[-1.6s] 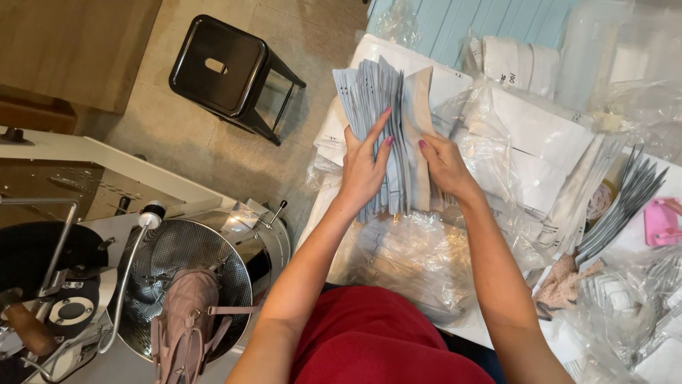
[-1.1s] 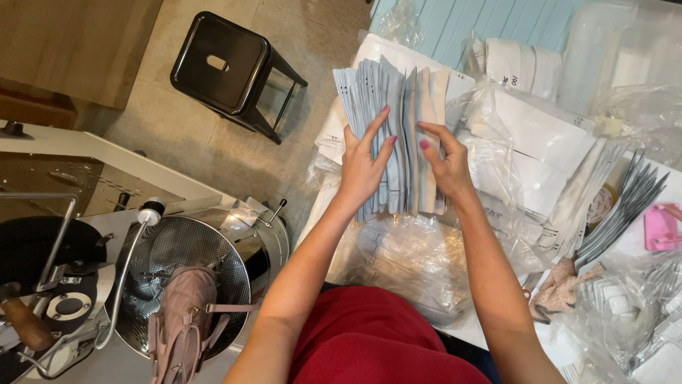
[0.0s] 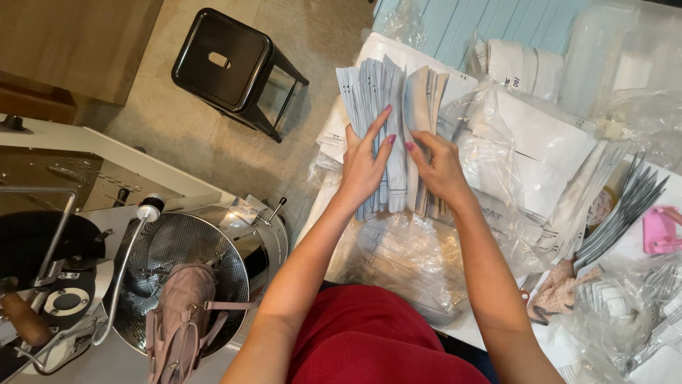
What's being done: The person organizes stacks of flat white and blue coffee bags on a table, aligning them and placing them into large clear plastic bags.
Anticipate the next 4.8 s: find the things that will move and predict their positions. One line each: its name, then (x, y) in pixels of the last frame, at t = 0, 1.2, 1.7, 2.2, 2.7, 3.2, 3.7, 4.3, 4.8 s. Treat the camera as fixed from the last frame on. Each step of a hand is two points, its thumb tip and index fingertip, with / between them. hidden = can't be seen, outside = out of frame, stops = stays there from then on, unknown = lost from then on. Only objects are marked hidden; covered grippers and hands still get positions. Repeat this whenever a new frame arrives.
stack of white coffee bags: (376, 133) (375, 131) (376, 131) (373, 129) (373, 130) (377, 130) (383, 133) (389, 136) (390, 136)
stack of white coffee bags: (427, 139) (430, 138) (426, 139) (425, 136) (428, 136) (430, 136) (475, 151) stops
left hand: (391, 135)/(389, 106) (385, 134)/(387, 107) (386, 136)/(387, 104) (385, 131)/(383, 101) (387, 134)/(385, 103) (394, 151)/(389, 104) (389, 154)/(387, 103) (401, 142)/(383, 94) (417, 137)/(383, 109)
right hand: (408, 144)/(407, 136) (419, 140)/(413, 137) (394, 152)/(396, 133) (428, 140)/(420, 104) (408, 144)/(408, 127) (414, 140)/(468, 111) (475, 145)/(489, 139) (396, 147)/(404, 125) (414, 142)/(409, 130)

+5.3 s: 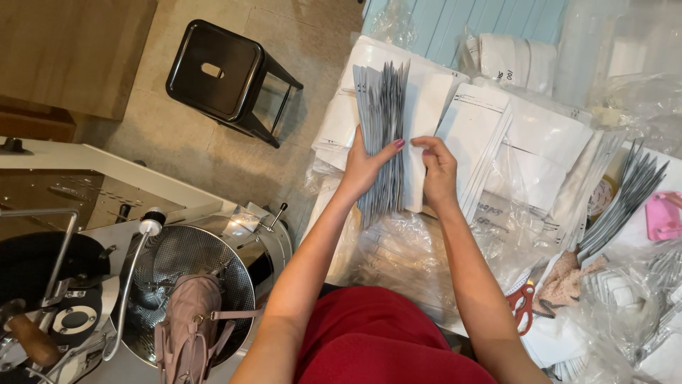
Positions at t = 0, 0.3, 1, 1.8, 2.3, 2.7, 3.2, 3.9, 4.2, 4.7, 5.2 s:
stack of white coffee bags: (424, 133) (420, 135) (413, 135) (410, 136) (414, 139) stops
left hand: (407, 139)/(378, 117) (407, 139)/(379, 119) (405, 139)/(377, 117) (404, 139)/(376, 118) (402, 140)/(376, 120) (401, 141)/(376, 119) (402, 140)/(377, 118) (394, 137)/(377, 120) stops
right hand: (427, 152)/(417, 136) (404, 156)/(410, 130) (390, 166)/(401, 133) (391, 162)/(399, 130) (391, 162)/(393, 141) (393, 165)/(396, 147) (398, 160)/(400, 129) (381, 164)/(389, 141) (394, 161)/(395, 146) (413, 155)/(403, 116) (389, 160)/(391, 141)

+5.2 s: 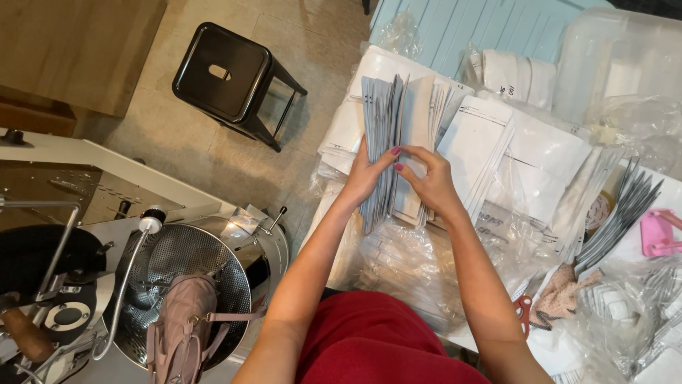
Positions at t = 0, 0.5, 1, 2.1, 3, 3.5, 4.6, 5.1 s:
stack of white coffee bags: (421, 149) (422, 149) (418, 150) (421, 153) (520, 190) stops
left hand: (403, 145)/(382, 124) (401, 142)/(382, 125) (398, 140)/(382, 124) (388, 154)/(370, 128) (384, 157)/(372, 132) (386, 156)/(371, 132) (395, 147)/(375, 124) (394, 141)/(375, 120)
right hand: (394, 166)/(397, 148) (413, 160)/(397, 144) (422, 161)/(416, 130) (418, 159)/(418, 161) (521, 195)/(554, 182) (506, 192)/(537, 166) (389, 163)/(389, 139) (390, 166)/(393, 142)

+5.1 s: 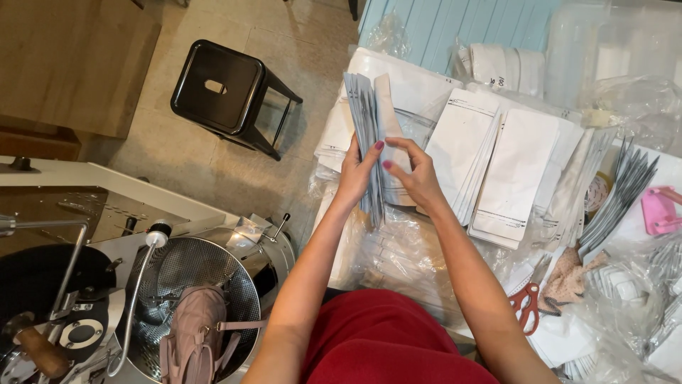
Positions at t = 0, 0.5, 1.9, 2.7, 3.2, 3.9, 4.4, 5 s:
stack of white coffee bags: (369, 147) (373, 146) (379, 144) (384, 147) (385, 147) (383, 147) (386, 146) (389, 147)
left hand: (385, 136)/(366, 118) (374, 135)/(362, 119) (372, 135)/(365, 118) (372, 137)/(366, 124) (372, 136)/(367, 122) (374, 135)/(368, 120) (377, 137)/(368, 120) (371, 138)/(368, 124)
right hand: (384, 161)/(386, 138) (398, 157)/(380, 147) (391, 158)/(386, 134) (392, 161)/(385, 145) (394, 161)/(390, 129) (388, 160)/(382, 135) (369, 176)/(376, 149) (390, 159)/(377, 142)

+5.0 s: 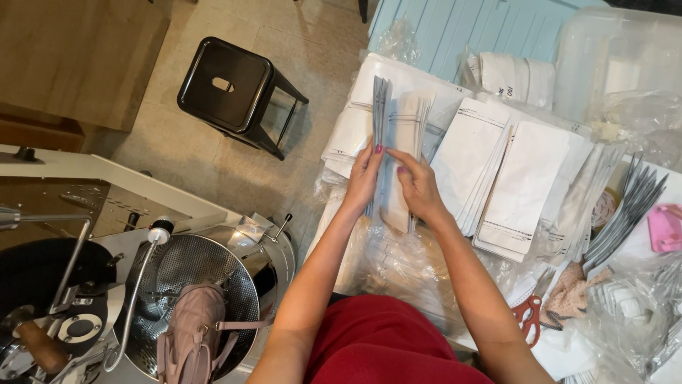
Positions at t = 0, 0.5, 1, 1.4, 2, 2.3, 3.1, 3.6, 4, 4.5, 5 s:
stack of white coffee bags: (397, 155) (398, 154) (402, 152) (402, 153) (403, 153) (401, 153) (407, 162) (350, 230) (338, 254) (396, 265) (400, 260)
left hand: (380, 145)/(377, 131) (379, 147)/(378, 133) (374, 143)/(379, 137) (378, 139)/(378, 132) (372, 139)/(380, 144) (370, 139)/(377, 141) (390, 169)/(385, 148) (349, 223)/(351, 213) (335, 248)/(340, 243) (397, 259)/(397, 250) (399, 257)/(403, 245)
right hand: (398, 167)/(386, 150) (398, 168)/(392, 164) (382, 167)/(388, 151) (402, 162)/(407, 129) (394, 161)/(392, 162) (397, 158)/(398, 169) (407, 178)/(439, 139) (378, 264)/(378, 244) (438, 307)/(433, 303) (477, 305)/(471, 296) (579, 327)/(590, 324)

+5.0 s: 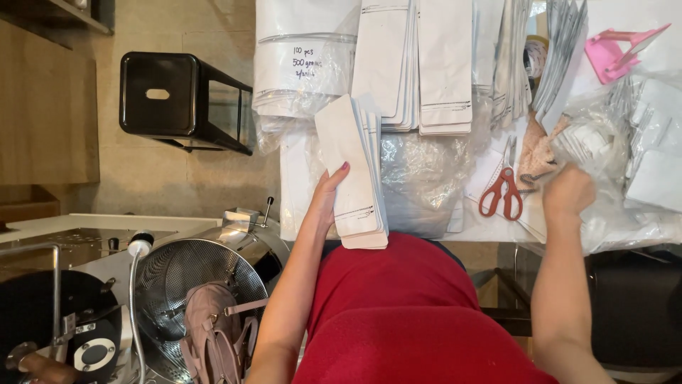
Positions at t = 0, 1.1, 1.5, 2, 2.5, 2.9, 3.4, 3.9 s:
stack of white coffee bags: (353, 172) (354, 169) (354, 168) (357, 167) (355, 168) (354, 167) (343, 164) (341, 165)
left hand: (348, 166)/(353, 158) (346, 159)/(349, 158) (346, 160)/(346, 158) (347, 161)/(350, 161) (345, 160)/(349, 158) (345, 159)/(347, 154) (334, 156)/(338, 148) (330, 155)/(341, 150)
right hand: (559, 184)/(567, 176) (551, 187)/(575, 190) (558, 199)/(559, 194) (505, 198)/(509, 202) (544, 213)/(558, 214) (529, 207)/(569, 222) (527, 207)/(559, 217) (548, 225)/(558, 219)

